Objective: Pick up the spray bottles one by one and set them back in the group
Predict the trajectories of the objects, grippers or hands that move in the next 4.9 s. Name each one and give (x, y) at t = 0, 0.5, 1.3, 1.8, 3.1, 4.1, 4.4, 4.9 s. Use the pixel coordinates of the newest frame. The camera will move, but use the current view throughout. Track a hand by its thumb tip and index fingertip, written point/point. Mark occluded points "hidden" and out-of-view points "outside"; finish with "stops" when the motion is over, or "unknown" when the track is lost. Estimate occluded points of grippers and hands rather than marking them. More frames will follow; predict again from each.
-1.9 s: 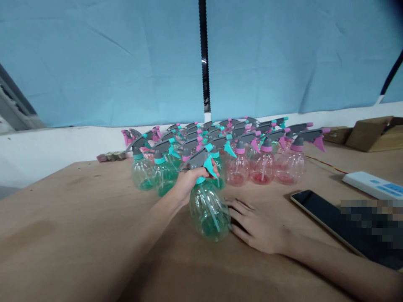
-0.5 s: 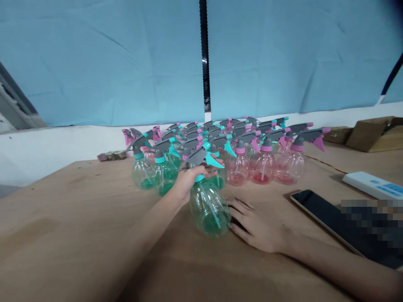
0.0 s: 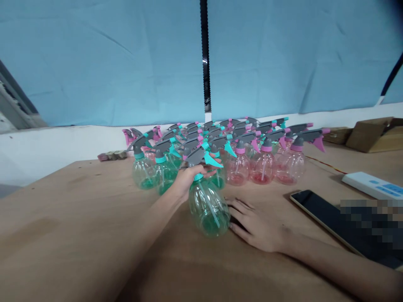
green spray bottle with teal trigger: (206, 197) (207, 197) (208, 200) hidden (138, 186) stops

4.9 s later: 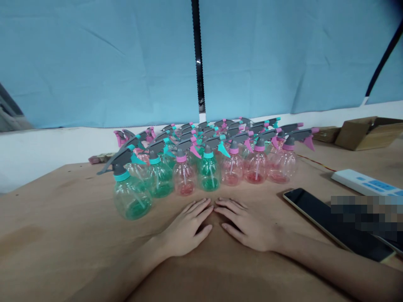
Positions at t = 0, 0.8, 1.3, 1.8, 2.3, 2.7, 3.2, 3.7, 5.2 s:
green spray bottle with teal trigger: (159, 173) (159, 173) (159, 173) (159, 173) (159, 173) (160, 175) (158, 194) (194, 203) (203, 206)
left hand: (211, 227)/(215, 208) (154, 161)/(148, 148) (150, 158)/(149, 150) (140, 152)/(137, 144) (153, 150)/(148, 142) (160, 148)/(157, 142) (157, 157)/(159, 151) (203, 174)/(194, 166) (206, 177)/(210, 173)

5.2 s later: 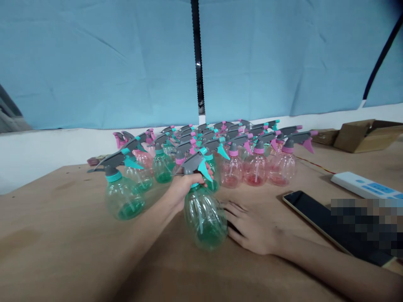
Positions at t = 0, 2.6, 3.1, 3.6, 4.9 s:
green spray bottle with teal trigger: (203, 209) (202, 210) (202, 211) (166, 211) (157, 180)
left hand: (205, 180)/(210, 175) (206, 183)/(214, 168) (209, 182)/(216, 167) (175, 190)/(176, 186) (186, 210)/(198, 192)

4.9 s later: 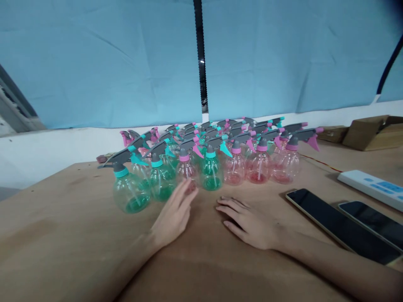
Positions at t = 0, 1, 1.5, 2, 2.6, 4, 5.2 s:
pink spray bottle with pink trigger: (186, 169) (186, 169) (186, 169) (186, 169) (186, 169) (186, 169) (202, 205)
left hand: (188, 205)/(200, 188) (210, 221)/(217, 206) unknown

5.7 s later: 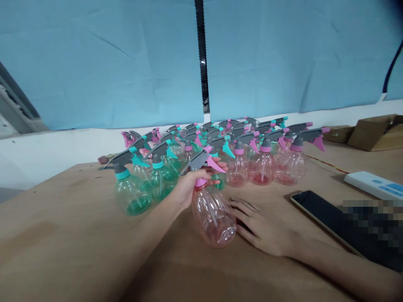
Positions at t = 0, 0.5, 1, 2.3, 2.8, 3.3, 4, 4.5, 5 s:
pink spray bottle with pink trigger: (211, 208) (207, 207) (207, 207) (207, 205) (208, 205) (212, 210) (189, 182) (189, 173) (189, 173)
left hand: (211, 176)/(221, 156) (209, 178)/(221, 161) (210, 179)/(222, 154) (211, 177)/(218, 155) (211, 177)/(218, 164) (217, 183)/(228, 169) (193, 189)/(180, 169) (188, 192)/(195, 181) (204, 205)/(208, 192)

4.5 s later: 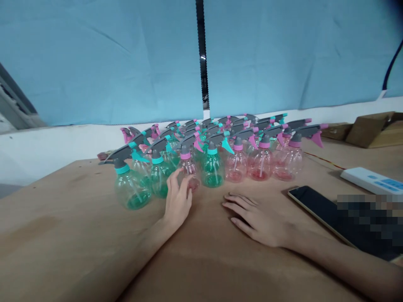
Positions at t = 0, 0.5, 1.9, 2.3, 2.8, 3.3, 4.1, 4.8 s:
green spray bottle with teal trigger: (213, 165) (213, 165) (213, 165) (213, 165) (212, 165) (215, 182) (214, 200) (212, 198)
left hand: (188, 187)/(195, 177) (203, 200)/(207, 187) unknown
right hand: (233, 220)/(222, 206) (233, 220)/(222, 205) (233, 220)/(223, 205) (233, 220)/(223, 206) (234, 220)/(222, 206) (234, 212)/(228, 196) (235, 217)/(225, 202) (235, 216)/(226, 205)

